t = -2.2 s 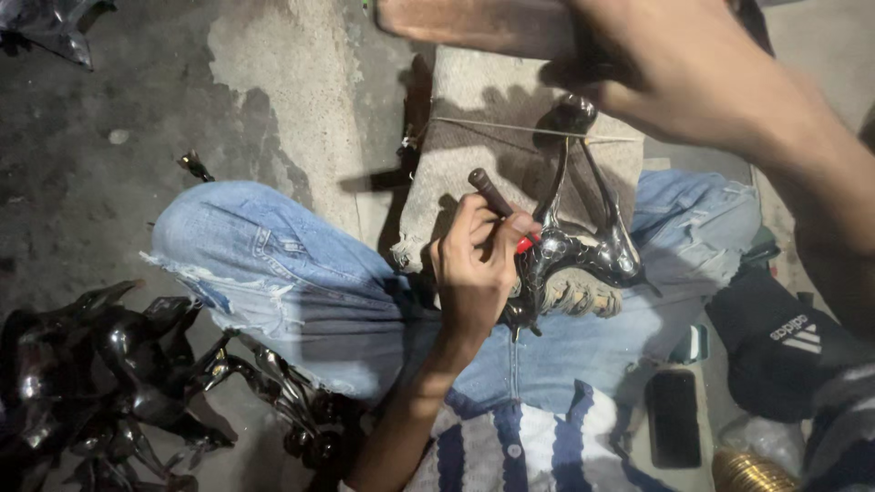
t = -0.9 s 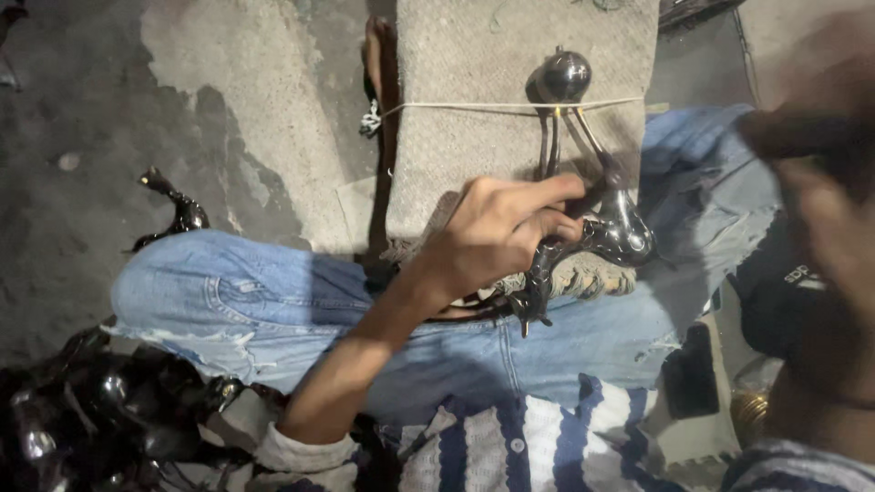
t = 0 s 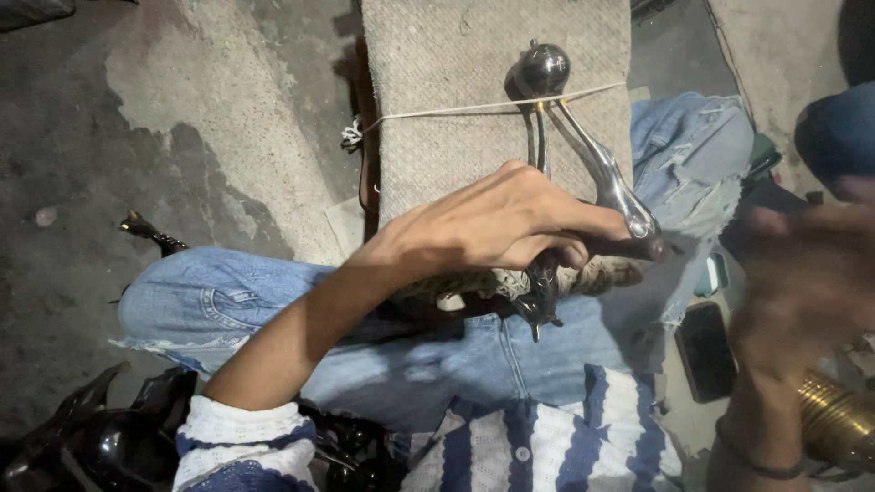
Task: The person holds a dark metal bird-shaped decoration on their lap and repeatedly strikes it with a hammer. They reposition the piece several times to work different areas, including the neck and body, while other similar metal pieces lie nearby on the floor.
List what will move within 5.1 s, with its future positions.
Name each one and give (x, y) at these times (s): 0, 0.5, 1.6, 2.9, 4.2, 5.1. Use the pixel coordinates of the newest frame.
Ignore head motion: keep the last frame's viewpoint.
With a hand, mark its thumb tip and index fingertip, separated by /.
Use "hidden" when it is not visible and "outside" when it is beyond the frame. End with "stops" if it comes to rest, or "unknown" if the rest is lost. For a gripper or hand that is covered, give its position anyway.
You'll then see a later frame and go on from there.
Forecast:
metal chisel with red band: (615, 246) (615, 193) (637, 240) (555, 202) (645, 219) (674, 228)
wooden striking block: (807, 239) (835, 263) (808, 259) (677, 56) outside outside
left hand: (595, 255)/(627, 235) (585, 230)/(618, 188) (587, 237)/(647, 217) (559, 224)/(549, 229) (595, 225)/(656, 201) (631, 226)/(685, 212)
right hand: (804, 246)/(806, 214) (755, 231)/(796, 220) (731, 284)/(769, 216) (692, 137)/(616, 77) (799, 219)/(786, 150) (817, 242)/(855, 234)

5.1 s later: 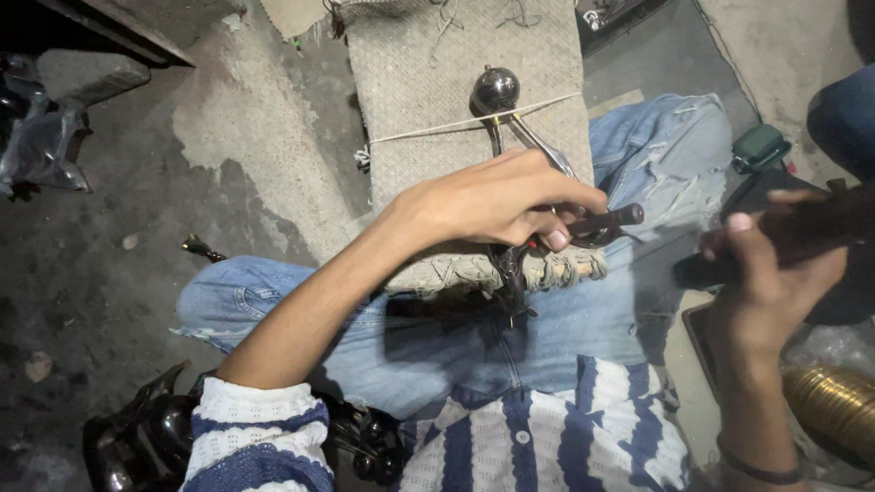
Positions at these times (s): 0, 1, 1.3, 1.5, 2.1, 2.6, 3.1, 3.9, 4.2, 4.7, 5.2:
metal chisel with red band: (595, 223) (491, 190) (492, 206) (495, 223) (514, 220) (549, 216) (582, 224) (601, 217) (584, 205) (537, 216) (548, 226)
wooden striking block: (800, 232) (722, 185) (730, 138) (734, 119) (608, 170) (740, 162) (685, 224) (770, 212) (703, 192) (733, 142) (762, 187)
left hand: (560, 223)/(604, 209) (498, 203)/(518, 184) (513, 222)/(508, 212) (509, 222)/(504, 220) (518, 223)/(505, 225) (520, 228)/(546, 203) (526, 216)/(591, 208) (560, 227)/(607, 201) (526, 209)/(588, 188) (524, 227)/(532, 208) (530, 231)/(548, 208)
right hand: (728, 230)/(759, 221) (681, 229)/(717, 157) (667, 203)/(710, 139) (636, 198)/(681, 130) (673, 175)/(599, 115) (698, 221)/(685, 121) (703, 255)/(703, 191) (698, 239)/(718, 178) (703, 231)/(725, 150) (695, 218)/(659, 142) (682, 218)/(669, 169)

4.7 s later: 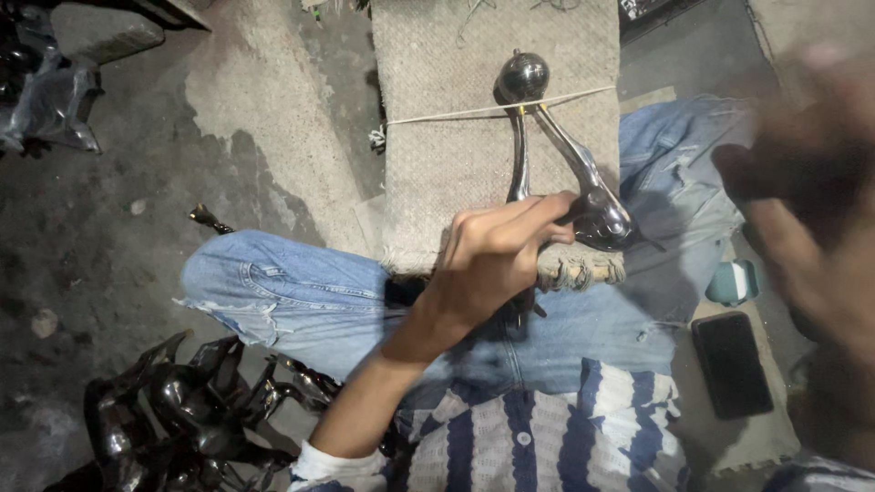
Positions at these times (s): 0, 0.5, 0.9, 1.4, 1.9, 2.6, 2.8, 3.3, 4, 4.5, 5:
metal chisel with red band: (569, 212) (581, 223) (545, 192) (509, 239) (508, 271) (584, 195) (606, 177) (614, 182) (575, 183) (522, 202) (469, 119)
wooden striking block: (793, 144) (827, 195) (794, 251) (827, 196) (580, 215) (726, 177) (791, 220) (735, 181) (689, 138) (626, 146) (846, 210)
left hand: (554, 223)/(564, 203) (560, 227)/(583, 204) (532, 204)/(556, 180) (542, 230)/(534, 222) (524, 248)/(525, 232) (552, 197)/(576, 182) (574, 195)/(613, 156) (579, 198)/(616, 168) (548, 199)/(567, 170) (535, 217)/(544, 219) (503, 155)/(498, 129)
right hand: (739, 224)/(707, 139) (728, 224)/(721, 169) (747, 272)/(793, 220) (778, 186)/(803, 184) (678, 202)/(619, 135) (746, 240)/(746, 144) (734, 199)/(776, 192) (734, 199)/(785, 143) (758, 166)/(732, 96) (716, 178)/(656, 104) (765, 197)/(837, 171)

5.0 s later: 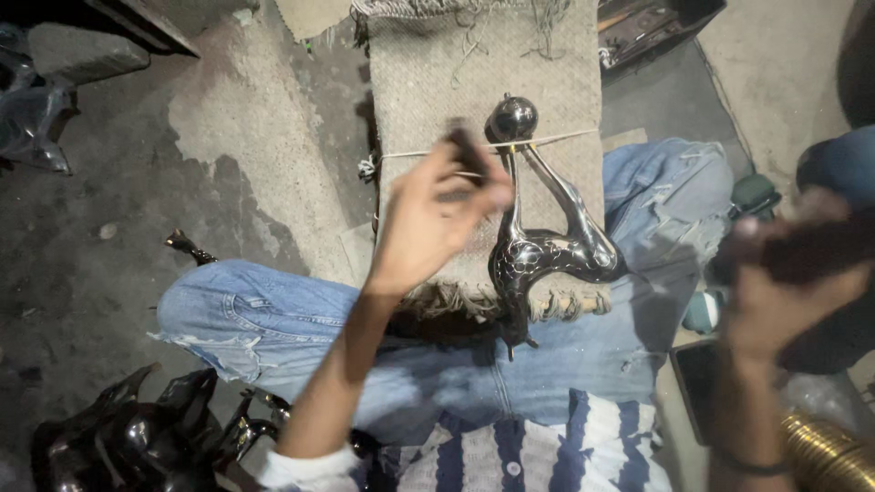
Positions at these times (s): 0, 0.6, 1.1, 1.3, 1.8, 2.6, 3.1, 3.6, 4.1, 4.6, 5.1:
metal chisel with red band: (473, 157) (621, 254) (623, 254) (615, 244) (598, 231) (598, 225) (600, 227) (595, 209) (556, 190) (519, 191) (563, 196)
wooden striking block: (813, 246) (781, 299) (773, 280) (778, 263) (760, 270) (760, 248) (697, 235) (743, 156) (751, 70) (684, 65) (793, 143)
left hand: (506, 191)/(499, 166) (590, 274)/(647, 242) (589, 268)/(647, 246) (584, 261)/(639, 225) (572, 243)/(619, 212) (574, 244)/(616, 217) (569, 237)/(621, 223) (570, 233)/(600, 192) (534, 220)/(558, 181) (532, 218)/(536, 183) (558, 229)/(580, 192)
right hand: (741, 232)/(803, 210) (723, 275)/(736, 275) (680, 283)/(699, 273) (682, 279)/(702, 256) (688, 264)/(718, 254) (695, 285)/(786, 262) (681, 261)/(722, 230) (708, 234)/(728, 156) (687, 147)/(703, 47) (673, 155)/(693, 83) (731, 202)/(762, 175)

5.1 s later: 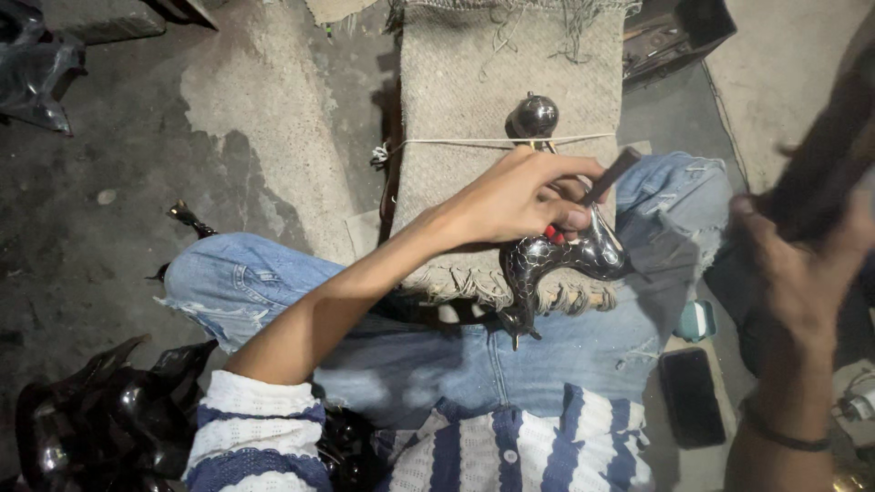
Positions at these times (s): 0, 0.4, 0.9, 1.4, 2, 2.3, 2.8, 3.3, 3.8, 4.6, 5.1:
metal chisel with red band: (596, 190) (604, 197) (621, 233) (589, 172) (569, 175) (556, 176) (539, 179) (547, 183) (589, 205) (552, 177) (552, 179)
wooden striking block: (820, 157) (739, 183) (818, 214) (822, 250) (774, 96) (656, 102) (635, 103) (767, 67) (759, 152) (749, 177) (680, 59)
left hand: (589, 222)/(614, 187) (592, 225)/(616, 185) (591, 240)/(634, 222) (585, 208)/(605, 179) (569, 207)/(581, 179) (558, 205)/(561, 171) (546, 203)/(538, 177) (552, 205)/(554, 184) (562, 216)/(598, 195) (555, 203)/(556, 189) (553, 204)/(552, 191)
right hand: (754, 210)/(786, 186) (724, 241)/(732, 179) (712, 261)/(757, 208) (735, 266)/(820, 217) (684, 135)/(721, 62) (643, 138)/(648, 88) (634, 149)/(613, 75) (711, 125)/(725, 145) (704, 205)/(729, 128) (689, 216)/(742, 163) (643, 132)/(635, 45)

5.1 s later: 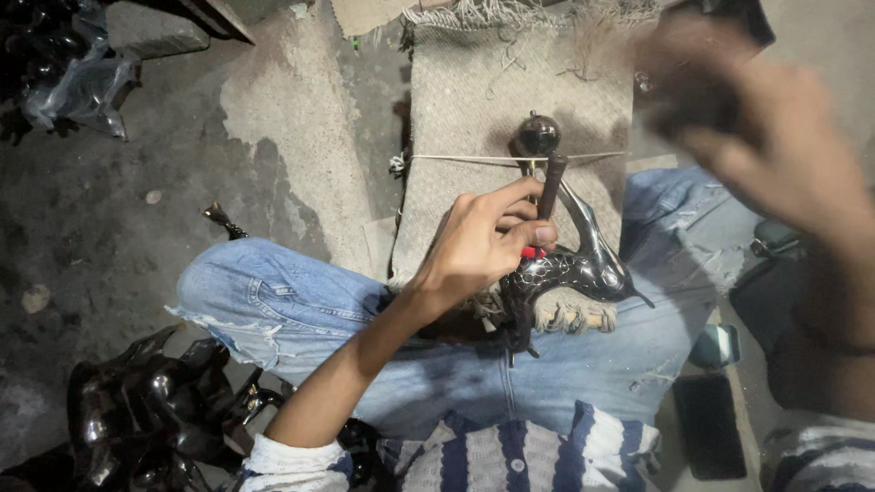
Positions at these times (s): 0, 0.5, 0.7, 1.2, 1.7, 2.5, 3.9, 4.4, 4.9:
metal chisel with red band: (547, 202) (157, 183) (86, 227) (524, 186) (557, 206) (561, 217) (577, 211) (567, 204) (554, 205)
wooden striking block: (684, 82) (743, 218) (732, 240) (734, 223) (801, 215) (748, 173) (798, 261) (829, 103) (681, 133)
left hand: (547, 228)/(547, 213) (193, 217)/(168, 148) (96, 259)/(93, 207) (524, 223)/(530, 189) (544, 226)/(567, 199) (545, 229)/(571, 215) (576, 239)/(592, 221) (559, 227)/(575, 204) (547, 229)/(561, 203)
right hand: (645, 156)/(635, 67) (693, 255)/(717, 233) (685, 266)/(706, 253) (687, 252)/(706, 244) (718, 242)/(749, 233) (694, 210)/(741, 174) (721, 288)/(771, 255) (724, 170)/(795, 86) (679, 182)/(649, 111)

